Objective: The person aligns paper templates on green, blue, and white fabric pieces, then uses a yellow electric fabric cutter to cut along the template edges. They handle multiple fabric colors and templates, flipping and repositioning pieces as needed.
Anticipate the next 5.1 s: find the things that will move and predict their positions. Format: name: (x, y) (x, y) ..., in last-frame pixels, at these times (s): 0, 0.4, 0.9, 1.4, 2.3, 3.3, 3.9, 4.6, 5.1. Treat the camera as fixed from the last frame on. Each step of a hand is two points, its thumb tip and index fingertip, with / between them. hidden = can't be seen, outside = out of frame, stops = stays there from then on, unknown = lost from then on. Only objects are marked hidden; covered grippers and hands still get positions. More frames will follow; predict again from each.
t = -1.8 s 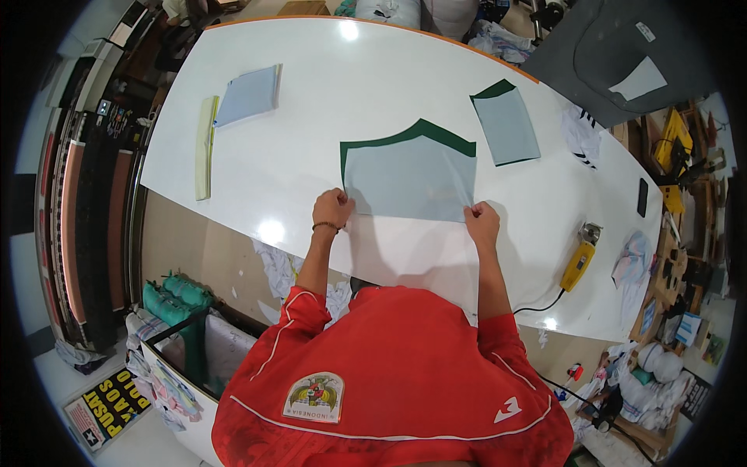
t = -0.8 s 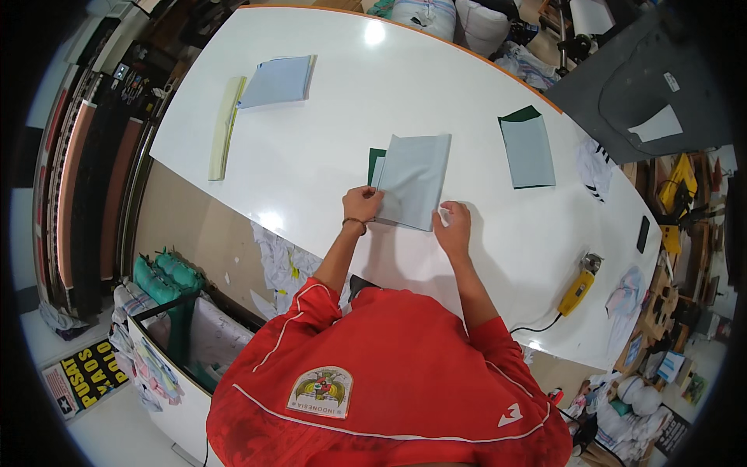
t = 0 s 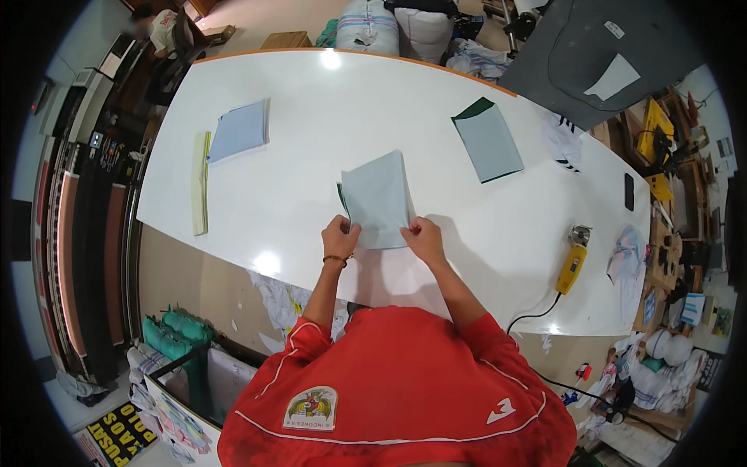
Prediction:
green fabric pieces with pale gray backing: (376, 201) (446, 185) (487, 114) (483, 139) (463, 134) (455, 98) stops
blue fabric panel with yellow swoosh logo: (240, 130) (240, 130) (240, 130) (240, 130) (240, 130) (240, 130) (260, 134) (366, 205) (349, 212)
blue fabric panel with round crest: (240, 130) (240, 130) (240, 130) (240, 130) (240, 130) (240, 130) (260, 134) (366, 205) (353, 209)
left hand: (358, 221)/(347, 223) (418, 156)/(411, 149) (475, 128)/(472, 127) (478, 162)/(476, 160) (348, 173)/(344, 176) (314, 154)/(303, 148) (295, 152)/(294, 150) (359, 241)/(356, 231) (322, 224)/(320, 226)
right hand: (404, 226)/(412, 228) (479, 163)/(487, 158) (519, 129)/(521, 126) (515, 156)/(516, 151) (481, 120)/(483, 116) (447, 197)/(451, 194) (450, 192)/(455, 194) (412, 224)/(421, 228) (333, 252)/(334, 240)

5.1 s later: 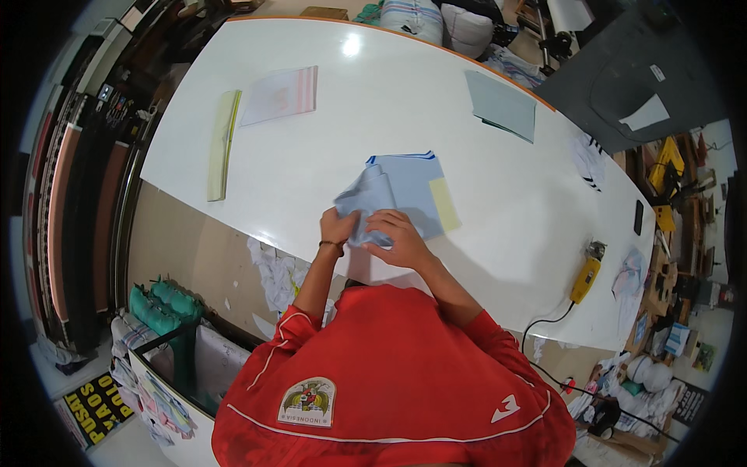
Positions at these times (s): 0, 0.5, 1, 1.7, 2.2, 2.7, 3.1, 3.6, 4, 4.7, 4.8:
blue fabric panel with yellow swoosh logo: (394, 201) (375, 210) (376, 209) (370, 213) (374, 216) (444, 194) (435, 212) (433, 219) (434, 217) stops
blue fabric panel with round crest: (399, 198) (375, 210) (376, 209) (372, 206) (374, 216) (444, 194) (435, 212) (433, 219) (434, 217) (439, 216) (494, 260)
left hand: (358, 210)/(352, 212) (323, 224)/(309, 217) (318, 215)/(307, 206) (375, 218)/(370, 231) (363, 238)/(359, 244) (384, 215)/(370, 194) (362, 234)/(345, 208) (346, 241)/(342, 221) (407, 240)/(408, 226) (483, 278)/(479, 274) (479, 267)/(475, 266)
right hand: (373, 241)/(376, 229) (438, 213)/(443, 205) (436, 173)/(440, 169) (421, 254)/(422, 252) (433, 167)/(437, 164) (509, 242)/(512, 248) (492, 272)/(495, 274) (491, 283)/(498, 276) (494, 285)/(500, 280) (491, 277)/(495, 272) (494, 278)/(498, 274)

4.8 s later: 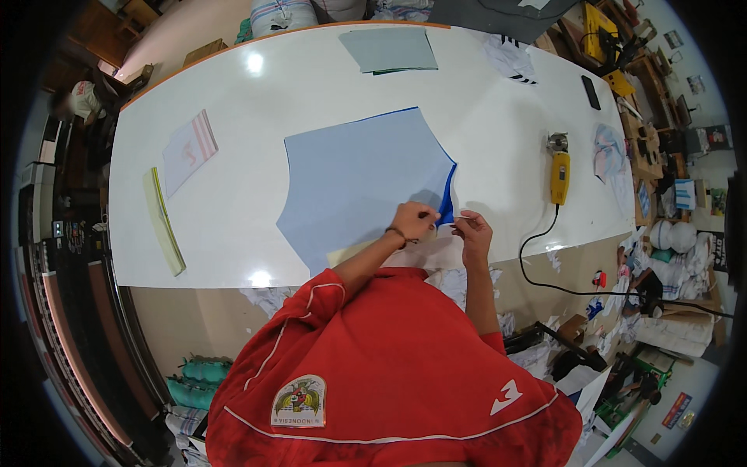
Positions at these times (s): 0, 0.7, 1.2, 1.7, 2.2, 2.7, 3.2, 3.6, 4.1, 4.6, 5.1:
blue fabric panel with yellow swoosh logo: (363, 187) (268, 211) (268, 217) (270, 221) (267, 218) (274, 214) (275, 217) (268, 217) (310, 183) (301, 175) (296, 176)
blue fabric panel with round crest: (446, 203) (386, 189) (387, 186) (387, 184) (379, 185) (397, 180) (402, 171) (441, 172) (465, 171) stops
left hand: (437, 216)/(434, 216) (215, 260)/(219, 259) (210, 278)/(214, 274) (213, 283)/(213, 286) (250, 207)/(231, 197) (237, 202)/(214, 193) (217, 226)/(199, 224) (313, 204)/(288, 182) (342, 161)/(325, 139) (247, 182)/(226, 173) (255, 244)/(231, 234)
right hand: (458, 219)/(462, 213) (473, 225)/(474, 220) (474, 223)/(474, 220) (475, 224)/(476, 219) (415, 173)/(423, 149) (437, 161)/(444, 137) (409, 176)/(417, 152) (438, 178)/(442, 155) (415, 195)/(421, 185) (368, 211)/(377, 209) (379, 199)/(384, 175)

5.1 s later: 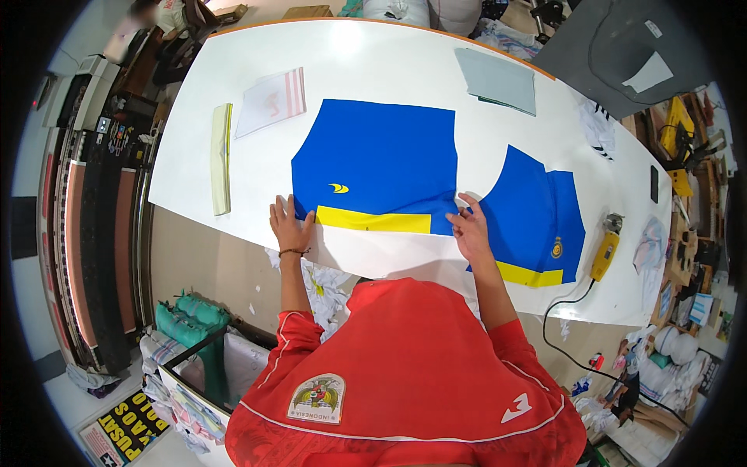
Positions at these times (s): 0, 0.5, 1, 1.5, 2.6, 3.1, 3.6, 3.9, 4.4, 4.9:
blue fabric panel with round crest: (528, 222) (528, 222) (528, 222) (528, 222) (523, 221) (522, 217) (506, 219) (484, 229) (414, 151) (387, 147)
left hand: (310, 214)/(289, 196) (404, 229)/(403, 210) (350, 207)/(331, 186) (346, 219)/(317, 194) (438, 270)/(437, 262) (488, 255)/(499, 241) (518, 239)/(532, 228) (497, 191)/(500, 181) (326, 66)/(326, 59) (268, 137)/(263, 124)
right hand: (449, 218)/(459, 197) (465, 231)/(470, 226) (437, 183)/(451, 186) (472, 179)/(483, 169) (568, 265)/(572, 265) (558, 245)/(562, 244) (503, 247)/(517, 234) (472, 253)/(476, 251) (528, 159)/(528, 144) (500, 201)/(493, 185)

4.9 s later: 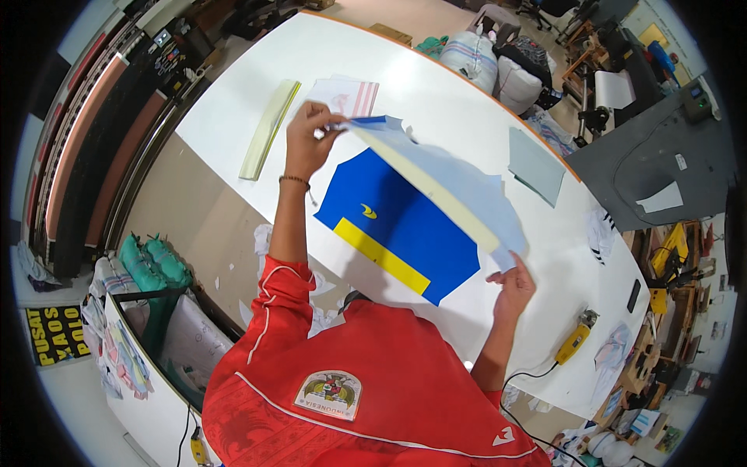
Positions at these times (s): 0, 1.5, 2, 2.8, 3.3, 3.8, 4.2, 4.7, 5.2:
blue fabric panel with round crest: (444, 187) (410, 219) (409, 215) (412, 215) (418, 213) (440, 184) (429, 194) stops
left hand: (344, 131)/(347, 117) (315, 213)/(315, 208) (312, 210)/(309, 203) (322, 213)/(313, 213) (323, 217)/(315, 210) (357, 148)/(353, 138) (344, 168)/(341, 163) stops
right hand: (510, 266)/(508, 251) (447, 295)/(448, 293) (443, 293)/(445, 291) (453, 292)/(457, 288) (468, 288)/(472, 284) (519, 218)/(523, 212) (462, 258)/(464, 254) (441, 264)/(444, 259) (434, 268)/(435, 258)

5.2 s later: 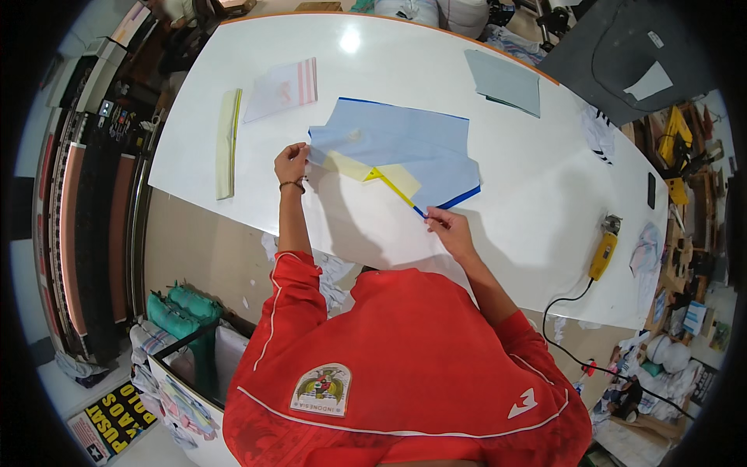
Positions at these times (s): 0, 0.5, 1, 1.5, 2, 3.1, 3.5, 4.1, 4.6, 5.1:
blue fabric panel with yellow swoosh logo: (396, 159) (396, 159) (396, 159) (393, 157) (392, 157) (466, 136) (475, 118) (479, 108) (487, 129) (482, 135)
blue fabric panel with round crest: (397, 149) (392, 153) (392, 151) (393, 153) (392, 152) (464, 112) (476, 104) (480, 96) (488, 113) (484, 119)
left hand: (305, 147)/(304, 145) (307, 148)/(305, 146) (307, 149)/(304, 147) (306, 149)/(304, 147) (306, 148)/(304, 146) (291, 96)/(282, 74) (297, 54)/(291, 55) (315, 73)/(320, 71) (330, 89)/(331, 85) (326, 80)/(315, 83)
right hand: (430, 218)/(428, 207) (429, 222)/(428, 214) (430, 223)/(431, 220) (433, 226)/(436, 226) (432, 229)/(434, 225) (625, 149)/(652, 128) (660, 132)/(662, 124) (629, 119)/(629, 114) (639, 130)/(641, 124) (634, 138)/(637, 133)

